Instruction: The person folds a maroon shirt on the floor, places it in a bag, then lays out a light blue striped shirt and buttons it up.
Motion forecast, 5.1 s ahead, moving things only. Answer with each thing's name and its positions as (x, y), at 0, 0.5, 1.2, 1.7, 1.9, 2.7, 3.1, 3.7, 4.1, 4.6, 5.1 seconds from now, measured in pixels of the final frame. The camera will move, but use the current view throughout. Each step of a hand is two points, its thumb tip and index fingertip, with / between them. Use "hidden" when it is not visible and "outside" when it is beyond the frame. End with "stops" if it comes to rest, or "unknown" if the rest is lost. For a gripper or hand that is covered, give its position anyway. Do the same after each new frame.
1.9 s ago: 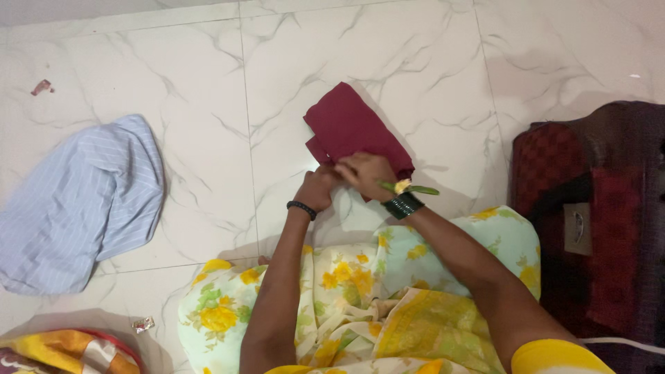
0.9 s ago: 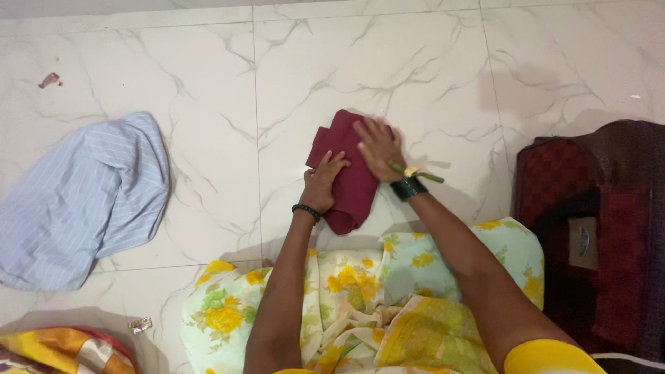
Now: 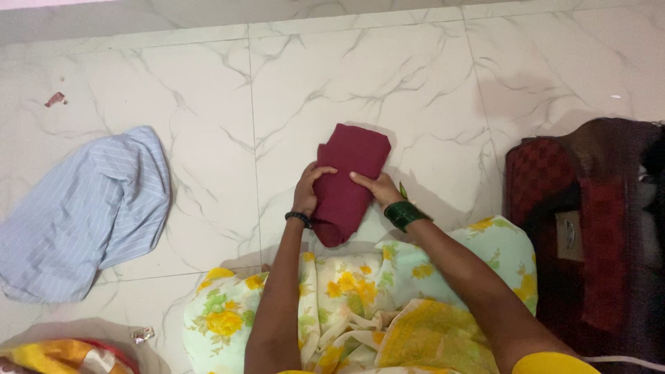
maroon shirt: (348, 182) (385, 172) outside outside (574, 235) outside (563, 200) (596, 155) (616, 171) (596, 158) (589, 172)
dark red checkered duffel bag: (592, 239) (592, 239) (592, 239) (587, 226) (592, 220) (604, 234) (585, 223) (570, 222) (570, 225) stops
left hand: (318, 187)/(335, 172) (321, 177)/(334, 173) (488, 282)/(518, 274) (493, 305)/(521, 310) (494, 302)/(518, 309) (489, 308)/(514, 315) (491, 309)/(516, 316) (488, 314)/(511, 319) (490, 322)/(510, 325) (486, 325)/(504, 323) (489, 330)/(508, 326)
right hand: (352, 175)/(357, 167) (393, 172)/(397, 152) outside (638, 291)/outside (561, 288)/(601, 244) outside (589, 201)/(579, 196) (582, 172)/(571, 171) (587, 165)/(611, 149) (522, 150)/(533, 134) (564, 167)/(589, 149)

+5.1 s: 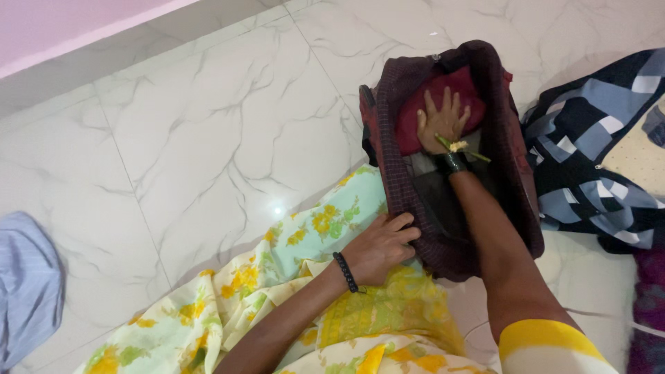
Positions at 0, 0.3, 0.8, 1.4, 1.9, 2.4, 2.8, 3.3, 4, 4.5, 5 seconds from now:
maroon shirt: (439, 107) (431, 114) (427, 119) stops
light blue striped shirt: (28, 283) (28, 283) (28, 283) (28, 283) (28, 283) outside (111, 242) (170, 216) (173, 211) (173, 214) (251, 172)
dark red checkered duffel bag: (454, 159) (452, 160) (452, 162) (468, 139) stops
left hand: (389, 270)/(401, 260) (388, 271)/(402, 261) (393, 276)/(404, 269) (284, 267)/(294, 241) (74, 329)/(87, 294) (82, 305)/(82, 290) (230, 191)/(239, 159) (202, 236)/(211, 228) (107, 215)/(141, 189) outside outside/(22, 245)
right hand: (420, 111)/(430, 89) (418, 102)/(440, 85) (420, 100)/(441, 83) (428, 88)/(442, 77) (256, 202)/(247, 176) (257, 208)/(247, 182) (260, 209)/(253, 186) (260, 207)/(254, 182) (246, 150)/(247, 153) (246, 120)/(244, 107) (252, 72)/(246, 59)

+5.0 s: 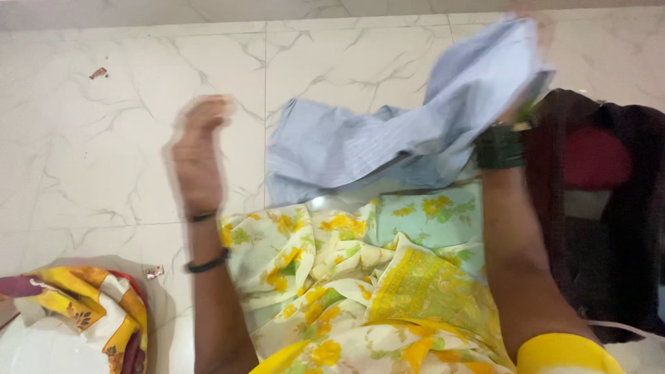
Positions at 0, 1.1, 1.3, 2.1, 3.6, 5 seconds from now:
light blue striped shirt: (400, 137) (355, 154) (341, 116) (302, 167) (330, 142) (338, 107)
left hand: (198, 150)/(228, 116) (291, 166)/(319, 149) (206, 147)/(233, 118) (172, 191)/(230, 147) (218, 255)/(249, 204) (265, 76)/(254, 40)
right hand: (433, 54)/(431, 40) (420, 125)/(425, 115) (496, 49)/(500, 47) (350, 165)/(354, 133) (469, 67)/(462, 58) unknown

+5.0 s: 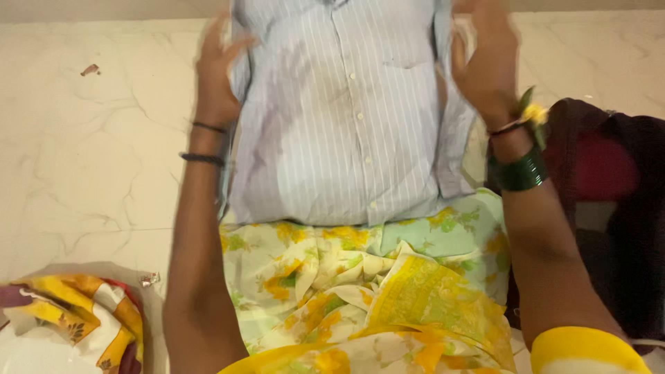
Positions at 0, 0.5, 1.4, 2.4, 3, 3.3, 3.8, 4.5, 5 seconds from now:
light blue striped shirt: (341, 114) (359, 123) (361, 119) (358, 117) (360, 120) (361, 120) (358, 112) stops
left hand: (268, 82)/(257, 45) (320, 188)/(339, 172) (360, 215)/(375, 206) (349, 214)/(364, 209) (349, 213)/(364, 209) (346, 216)/(364, 209) (355, 214)/(367, 211) (348, 182)/(366, 165) (350, 175)/(365, 162)

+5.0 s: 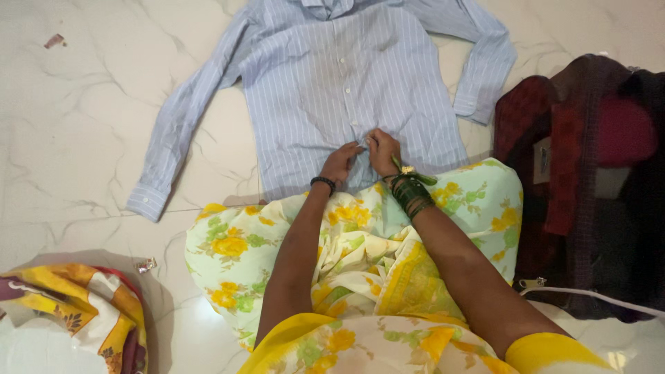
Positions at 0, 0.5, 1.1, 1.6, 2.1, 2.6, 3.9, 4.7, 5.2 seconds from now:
left hand: (347, 164)/(363, 149) (342, 168)/(359, 152) (340, 161)/(360, 144) (345, 160)/(363, 143) (343, 162)/(360, 143) (344, 163)/(360, 150) (337, 165)/(353, 157) (344, 184)/(353, 182) (338, 168)/(357, 152)
right hand: (368, 140)/(369, 139) (364, 144)/(364, 141) (366, 138)/(366, 136) (364, 134)/(365, 131) (359, 137)/(361, 135) (362, 138)/(363, 139) (393, 117)/(395, 116) (359, 148)/(358, 144) (356, 150)/(360, 145)

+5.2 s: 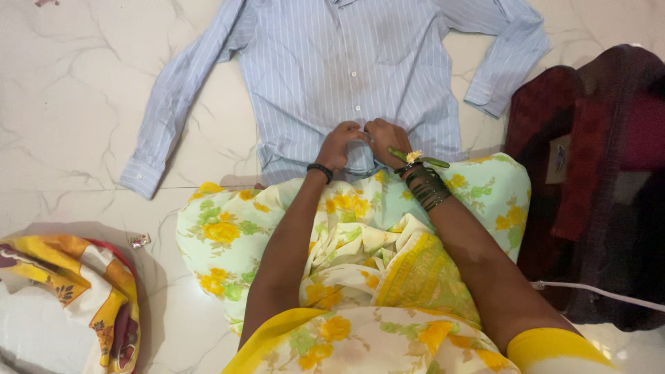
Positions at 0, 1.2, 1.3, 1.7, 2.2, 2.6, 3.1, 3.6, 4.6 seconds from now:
left hand: (344, 153)/(364, 138) (358, 153)/(369, 129) (355, 151)/(369, 129) (347, 150)/(367, 130) (345, 151)/(368, 129) (348, 150)/(364, 132) (359, 155)/(366, 136) stops
right hand: (364, 136)/(369, 131) (373, 119)/(374, 116) (374, 119)/(376, 115) (371, 122)/(369, 123) (368, 122)/(371, 119) (364, 127)/(367, 121) (369, 122)/(368, 124) (373, 119)/(370, 120) (391, 107)/(394, 99)

